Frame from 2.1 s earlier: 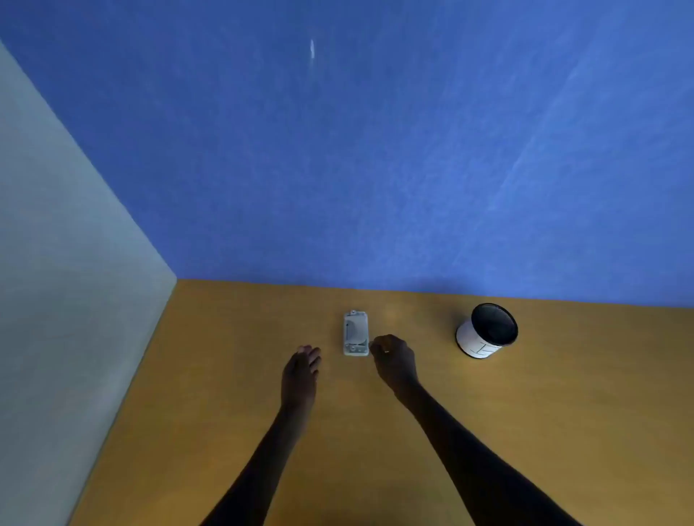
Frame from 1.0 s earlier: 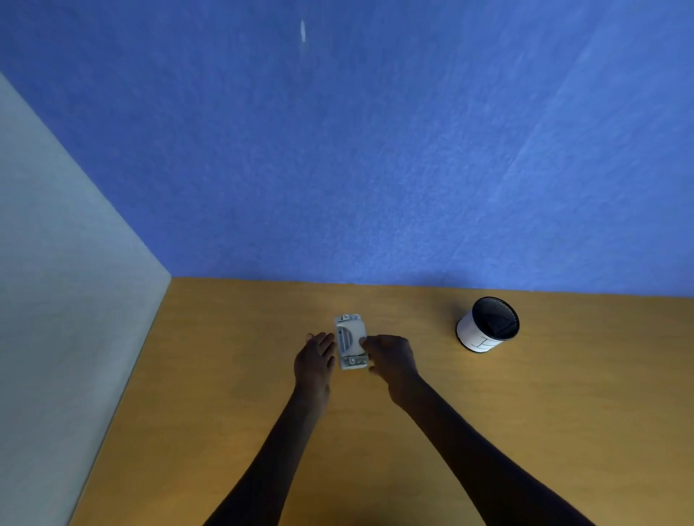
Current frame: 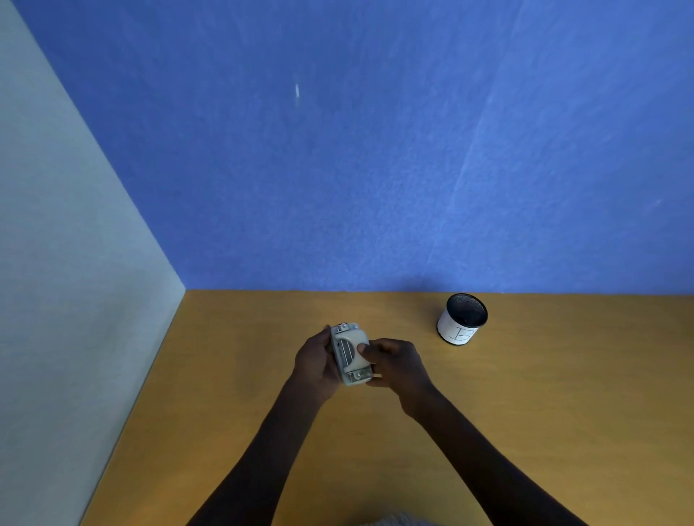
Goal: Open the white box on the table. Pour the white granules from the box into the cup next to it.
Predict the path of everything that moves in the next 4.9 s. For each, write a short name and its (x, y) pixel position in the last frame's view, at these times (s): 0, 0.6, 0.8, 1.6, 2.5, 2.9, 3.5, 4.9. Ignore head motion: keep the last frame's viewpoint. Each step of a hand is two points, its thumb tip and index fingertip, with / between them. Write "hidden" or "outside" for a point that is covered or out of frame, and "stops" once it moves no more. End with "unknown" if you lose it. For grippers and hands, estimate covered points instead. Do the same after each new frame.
white box lid: (351, 352) (359, 343) (365, 330) (367, 325) (361, 335) (359, 336) (368, 321) (365, 370)
translucent plastic box base: (349, 356) (357, 347) (363, 334) (365, 329) (359, 338) (355, 342) (347, 341) (330, 343)
left hand: (330, 328)/(355, 334) (336, 326)/(361, 328) (351, 339)/(365, 329) (354, 349)/(362, 325) (344, 329)/(362, 323) (342, 334)/(359, 328) (333, 334)/(349, 330) (317, 341)/(330, 337)
right hand: (361, 347)/(359, 352) (369, 336)/(367, 340) (374, 322)/(371, 328) (374, 315)/(375, 323) (369, 327)/(373, 338) (370, 327)/(371, 335) (380, 317)/(373, 324) (364, 363)/(376, 372)

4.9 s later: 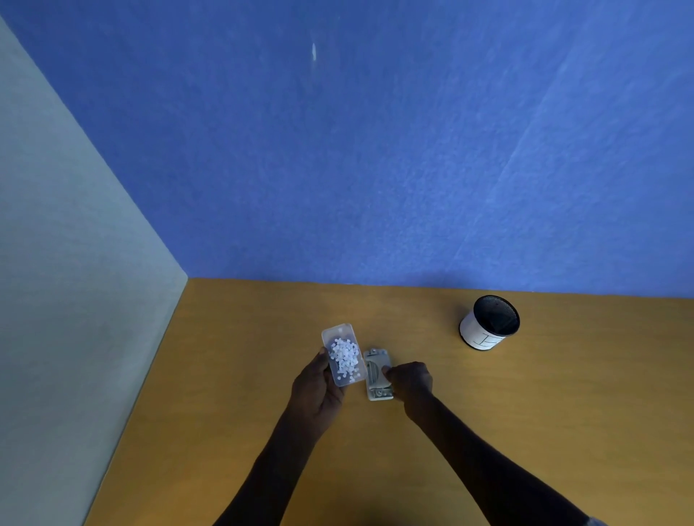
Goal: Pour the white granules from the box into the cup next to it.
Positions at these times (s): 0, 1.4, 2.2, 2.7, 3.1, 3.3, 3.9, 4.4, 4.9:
translucent plastic box base: (344, 355) (438, 341) (505, 321) (501, 317) (498, 318) (498, 318) (497, 318) (487, 323) (474, 328)
left hand: (329, 350)/(344, 346) (377, 348)/(393, 341) (367, 346)/(382, 340) stops
right hand: (378, 369)/(391, 379) (461, 365)/(458, 365) (534, 332)/(534, 336) (512, 306)/(525, 310) (517, 301)/(525, 301) (517, 300)/(522, 302) (511, 298)/(518, 300) unknown

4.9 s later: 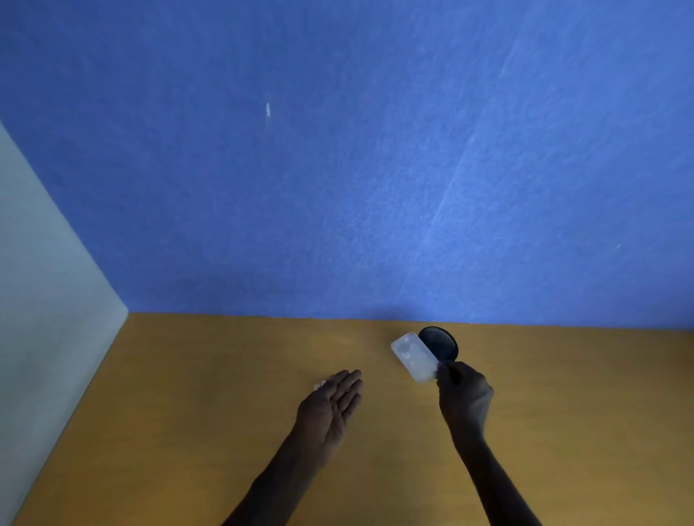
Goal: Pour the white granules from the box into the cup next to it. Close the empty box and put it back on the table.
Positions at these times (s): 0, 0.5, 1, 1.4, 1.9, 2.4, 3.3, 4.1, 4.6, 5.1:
white box lid: (335, 419) (335, 419) (335, 419) (335, 419) (335, 419) (335, 419) (335, 419) (335, 419) (329, 407) (332, 382)
translucent plastic box base: (415, 357) (323, 382) (296, 380) (304, 384) (343, 380) (452, 324) (434, 333) (310, 393) (291, 394) (293, 389)
left hand: (336, 384)/(351, 380) (309, 375)/(329, 374) (283, 369)/(300, 366) (293, 372)/(308, 373) (316, 371)/(335, 380) (313, 375)/(338, 383) (313, 371)/(338, 378) (300, 372)/(317, 380) (276, 378)/(291, 382) (278, 373)/(296, 375)
right hand: (446, 368)/(439, 377) (348, 401)/(340, 402) (347, 403)/(341, 406) (328, 374)/(326, 378) (355, 364)/(355, 359) (465, 334)/(465, 336) (456, 335)/(465, 328) (327, 364)/(327, 364) (328, 403)/(336, 405) (333, 374)/(334, 373)

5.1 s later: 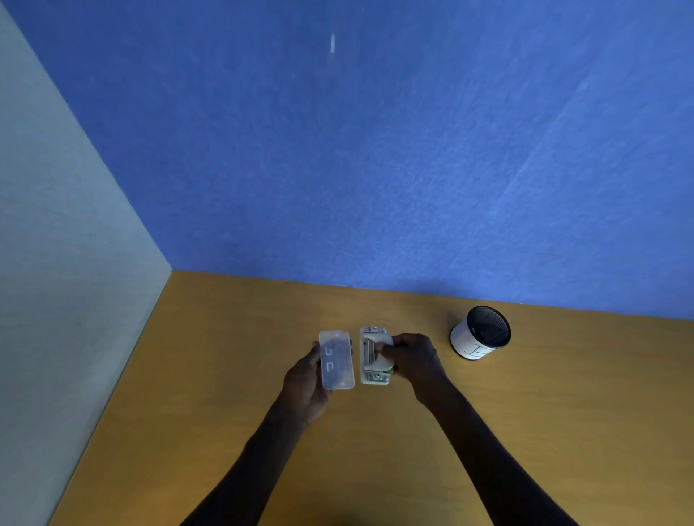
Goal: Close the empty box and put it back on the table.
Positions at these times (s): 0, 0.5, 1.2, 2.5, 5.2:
white box lid: (375, 356) (360, 358) (364, 363) (359, 353) (363, 340)
translucent plastic box base: (336, 360) (350, 359) (360, 365) (358, 355) (362, 344)
left hand: (322, 343)/(339, 346) (339, 339)/(360, 341) (348, 343)/(369, 344) (349, 342)/(365, 344) (326, 355)/(330, 345)
right hand: (379, 349)/(380, 348) (362, 347)/(366, 347) (365, 353)/(368, 352) (374, 368)/(368, 366) (370, 342)/(372, 355)

